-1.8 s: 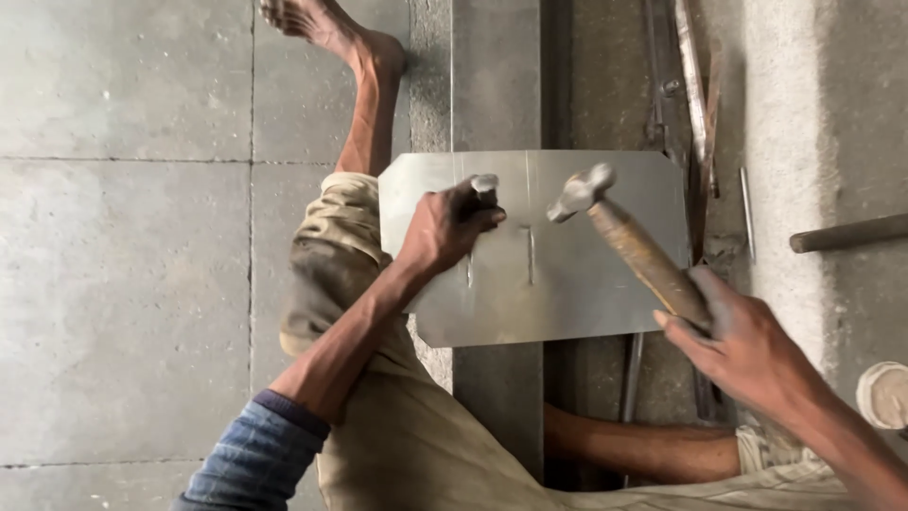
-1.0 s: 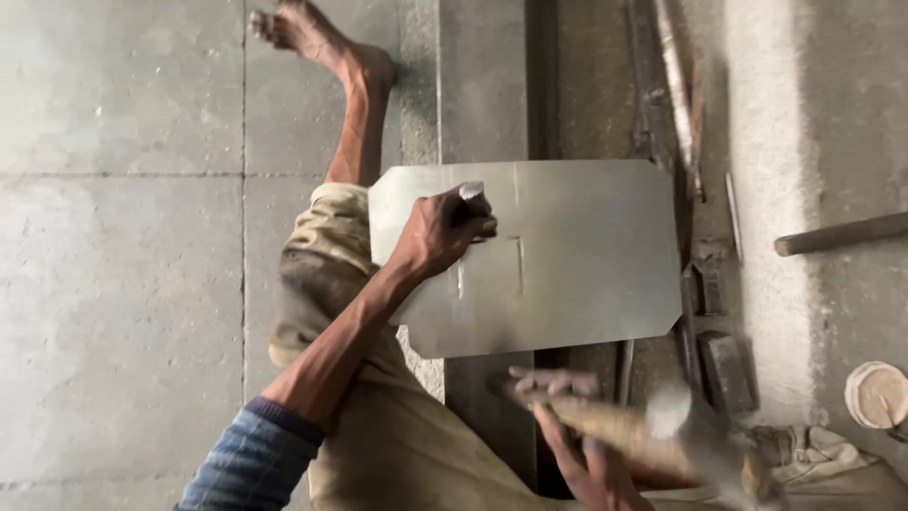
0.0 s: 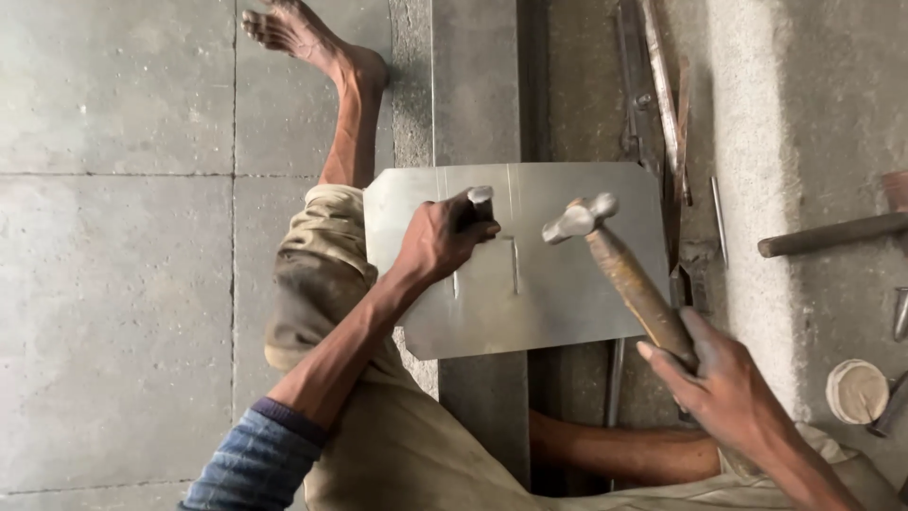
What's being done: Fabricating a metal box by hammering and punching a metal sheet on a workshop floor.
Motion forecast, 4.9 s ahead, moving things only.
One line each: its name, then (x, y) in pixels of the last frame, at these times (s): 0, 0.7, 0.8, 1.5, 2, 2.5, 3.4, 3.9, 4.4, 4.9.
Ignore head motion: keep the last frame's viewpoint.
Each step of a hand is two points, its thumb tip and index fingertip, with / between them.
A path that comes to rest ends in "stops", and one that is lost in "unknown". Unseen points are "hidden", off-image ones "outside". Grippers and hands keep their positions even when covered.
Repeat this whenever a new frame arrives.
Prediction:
metal sheet with notched corners: (516, 258) (516, 258) (516, 258) (516, 258) (516, 258) (516, 258) (503, 261) (498, 222) (479, 235) (457, 239)
ball-peen hammer with wooden handle: (631, 288) (656, 247) (673, 235) (689, 228) (624, 231) (726, 168) (581, 145) (636, 243) (609, 286) (635, 303)
short dark steel chisel: (478, 210) (485, 207) (494, 210) (489, 201) (480, 209) (507, 209) (454, 261) (468, 103) (433, 127) (476, 180)
left hand: (493, 224)/(482, 212) (500, 222)/(490, 197) (504, 225)/(492, 199) (503, 215)/(494, 191) (505, 218)/(492, 201) (517, 224)/(504, 196) (481, 256)/(469, 251) (487, 103)/(477, 114) (451, 133)/(443, 126) (488, 195)/(481, 177)
right hand: (640, 354)/(663, 344) (656, 314)/(674, 304) (668, 309)/(685, 302) (688, 311)/(709, 303) (638, 282)/(663, 259) (682, 262)/(703, 260) (583, 200)/(615, 168) (615, 285)/(642, 275) (618, 328)/(644, 311) (627, 346)/(649, 346)

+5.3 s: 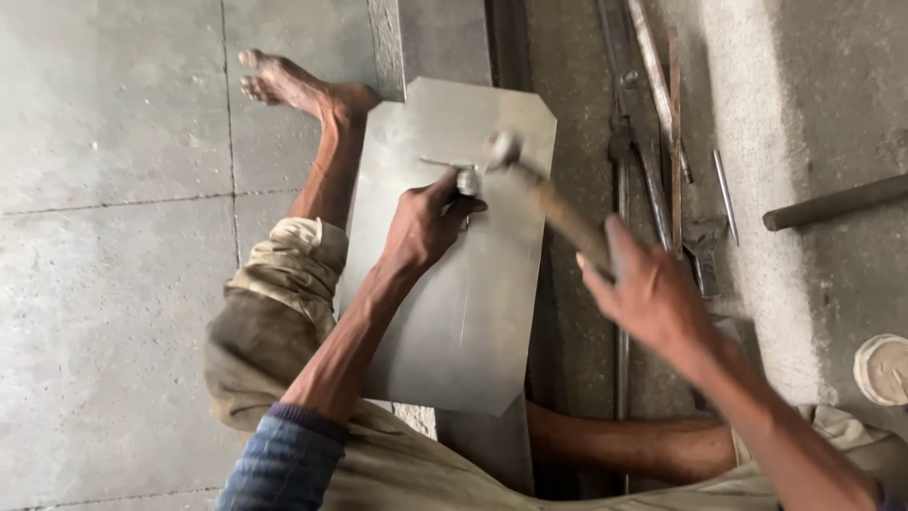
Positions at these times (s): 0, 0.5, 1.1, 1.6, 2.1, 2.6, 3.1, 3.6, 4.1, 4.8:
metal sheet with notched corners: (447, 246) (460, 238) (461, 284) (449, 286) (416, 292) stops
ball-peen hammer with wooden handle: (575, 227) (591, 73) (650, 327) (646, 323) (707, 311) (596, 256) (688, 246) (672, 235) (560, 272) (594, 290)
short dark steel chisel: (465, 190) (343, 205) (464, 200) (452, 211) (458, 204) (468, 220) (463, 203) (463, 207) (471, 224) (471, 224)
left hand: (470, 201)/(459, 181) (362, 198)/(358, 194) (473, 202)/(472, 203) (465, 218)/(462, 222) (469, 215)/(464, 216) (479, 234)/(470, 214) (473, 215)/(465, 216) (473, 224)/(464, 217) (480, 241)/(473, 224) (483, 234)/(478, 213)
right hand: (586, 261)/(610, 236) (573, 119)/(611, 79) (612, 350)/(628, 338) (615, 344)/(632, 341) (680, 343)/(701, 335) (626, 290)/(645, 277) (669, 283)/(699, 273) (677, 274)/(698, 264) (590, 305)/(613, 302) (599, 323)/(624, 312)

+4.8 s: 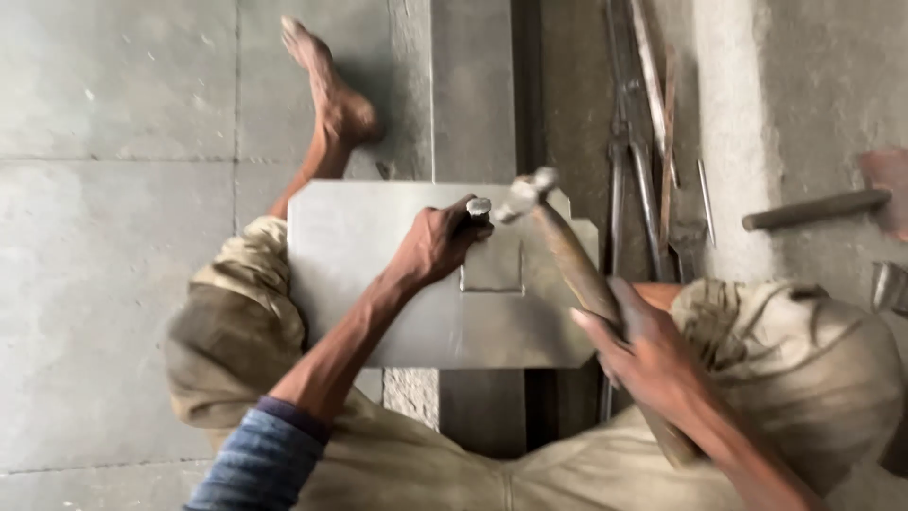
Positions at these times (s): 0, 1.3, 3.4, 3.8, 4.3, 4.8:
ball-peen hammer with wooden handle: (589, 284) (632, 269) (602, 276) (673, 262) (644, 263) (597, 273)
short dark steel chisel: (477, 217) (490, 214) (483, 228) (487, 219) (483, 217) (491, 233)
right hand: (592, 313)/(614, 306) (616, 306)/(632, 307) (640, 307)/(652, 287) (652, 316)/(671, 318) (630, 312)/(649, 304) (610, 296)/(630, 283)

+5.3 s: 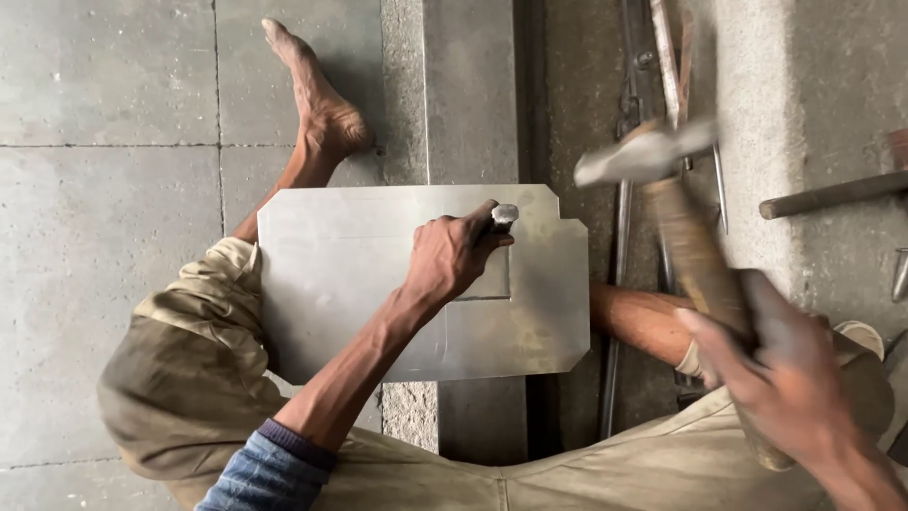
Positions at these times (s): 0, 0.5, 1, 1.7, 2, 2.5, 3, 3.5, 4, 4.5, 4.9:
metal sheet with notched corners: (424, 282) (427, 281) (420, 280) (434, 282) (434, 282) (434, 282) (434, 282) (434, 282) (434, 282) (456, 316) (512, 286)
ball-peen hammer with wooden handle: (702, 270) (615, 246) (597, 231) (673, 281) (722, 263) (667, 283) (597, 235) (596, 222) (590, 227) (665, 327) (790, 336)
short dark steel chisel: (499, 224) (489, 213) (501, 212) (512, 217) (519, 214) (502, 209) (494, 222) (475, 218) (449, 216) (684, 403) (814, 393)
left hand: (508, 236)/(494, 218) (499, 226)/(491, 209) (501, 231)/(487, 214) (503, 230)/(492, 207) (508, 229)/(494, 214) (496, 216)/(482, 197) (488, 227)/(478, 206) (472, 229)/(462, 205) (453, 226)/(440, 208) (461, 203)/(438, 169) (462, 199)/(427, 193)
right hand: (683, 318)/(703, 308) (587, 269)/(617, 247) (579, 261)/(613, 233) (658, 325)/(685, 315) (697, 320)/(726, 312) (641, 313)/(668, 292) (609, 273)/(630, 254) (599, 265)/(616, 237) (591, 268)/(614, 230) (648, 348)/(640, 313) (761, 358)/(799, 320)

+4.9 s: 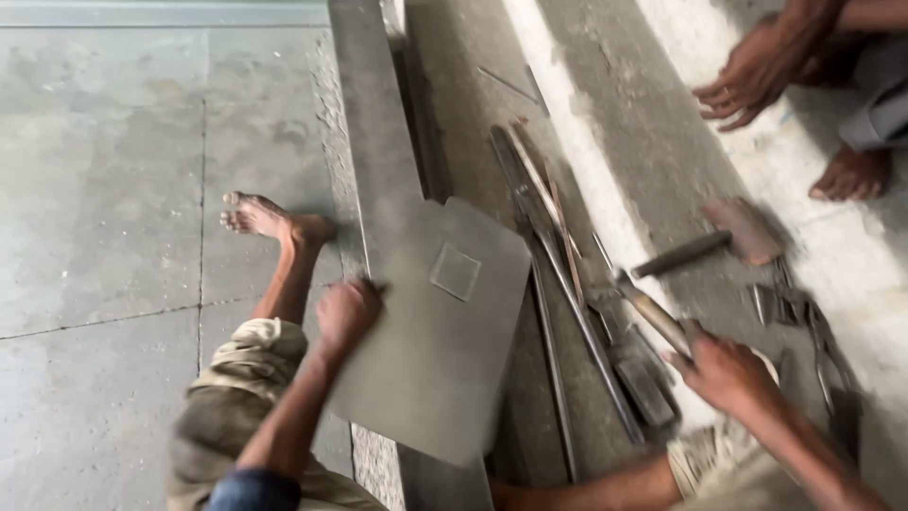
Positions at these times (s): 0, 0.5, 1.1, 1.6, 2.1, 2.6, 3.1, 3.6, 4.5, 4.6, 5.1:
metal sheet with notched corners: (428, 329) (455, 293) (466, 311) (374, 360) (346, 371) (369, 315) (419, 308) (427, 307) (420, 301) stops
ball-peen hammer with wooden handle: (664, 326) (488, 280) (575, 331) (575, 331) (575, 331) (575, 331) (575, 331) (575, 331) (570, 278) (587, 296) (560, 334)
short dark steel chisel: (650, 345) (568, 268) (568, 268) (568, 268) (568, 268) (568, 268) (594, 265) (337, 282) (345, 280) (346, 274) (340, 273)
small square metal offcut: hidden hidden hidden (420, 301) (430, 363) (674, 132) (671, 89) hidden hidden hidden hidden
left hand: (388, 279)/(361, 282) (428, 326)/(404, 282) (428, 347)/(399, 303) (330, 279)/(320, 282) (332, 281)/(304, 292) (344, 271)/(289, 281) (398, 290)/(347, 265) (360, 302)/(364, 297) (363, 290)/(369, 295) (367, 292)/(370, 294) (375, 295)/(372, 289)
right hand: (660, 355)/(678, 317) (495, 305)/(507, 264) (538, 340)/(568, 315) (459, 312)/(465, 279) (456, 348)/(452, 345) (630, 240)/(612, 245) (606, 314)/(603, 298) (500, 329)/(511, 328) (555, 285)/(562, 279) (574, 298)/(578, 300) (562, 358)/(580, 341)

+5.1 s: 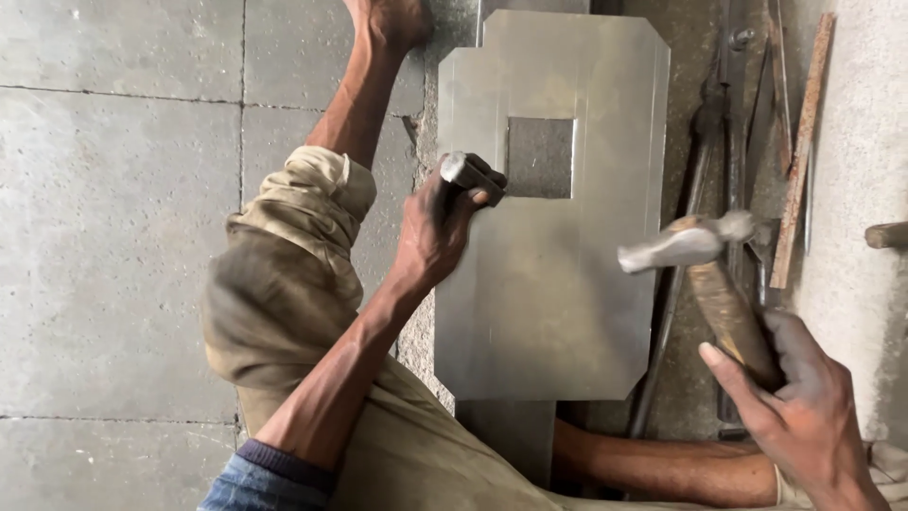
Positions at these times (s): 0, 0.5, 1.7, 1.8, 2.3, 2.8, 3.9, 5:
metal sheet with notched corners: (549, 209) (549, 209) (549, 209) (549, 209) (549, 209) (549, 209) (580, 237) (594, 190)
ball-peen hammer with wooden handle: (731, 319) (595, 221) (707, 192) (726, 171) (662, 179) (612, 197) (721, 290) (806, 281)
short dark steel chisel: (472, 176) (496, 218) (491, 184) (492, 185) (494, 194) (508, 203) (487, 105) (478, 122)
left hand: (487, 190)/(483, 180) (495, 210)/(490, 182) (491, 187)/(485, 184) (492, 189)/(487, 185) (490, 191)/(485, 180) (501, 202)/(495, 175) (497, 115)/(487, 115) (498, 151)/(488, 149)
right hand: (716, 350)/(748, 330) (625, 263)/(602, 194) (720, 273)/(712, 171) (700, 256)/(693, 150) (667, 239)/(651, 150) (632, 240)/(603, 172) (675, 290)/(704, 267) (773, 318)/(780, 307)

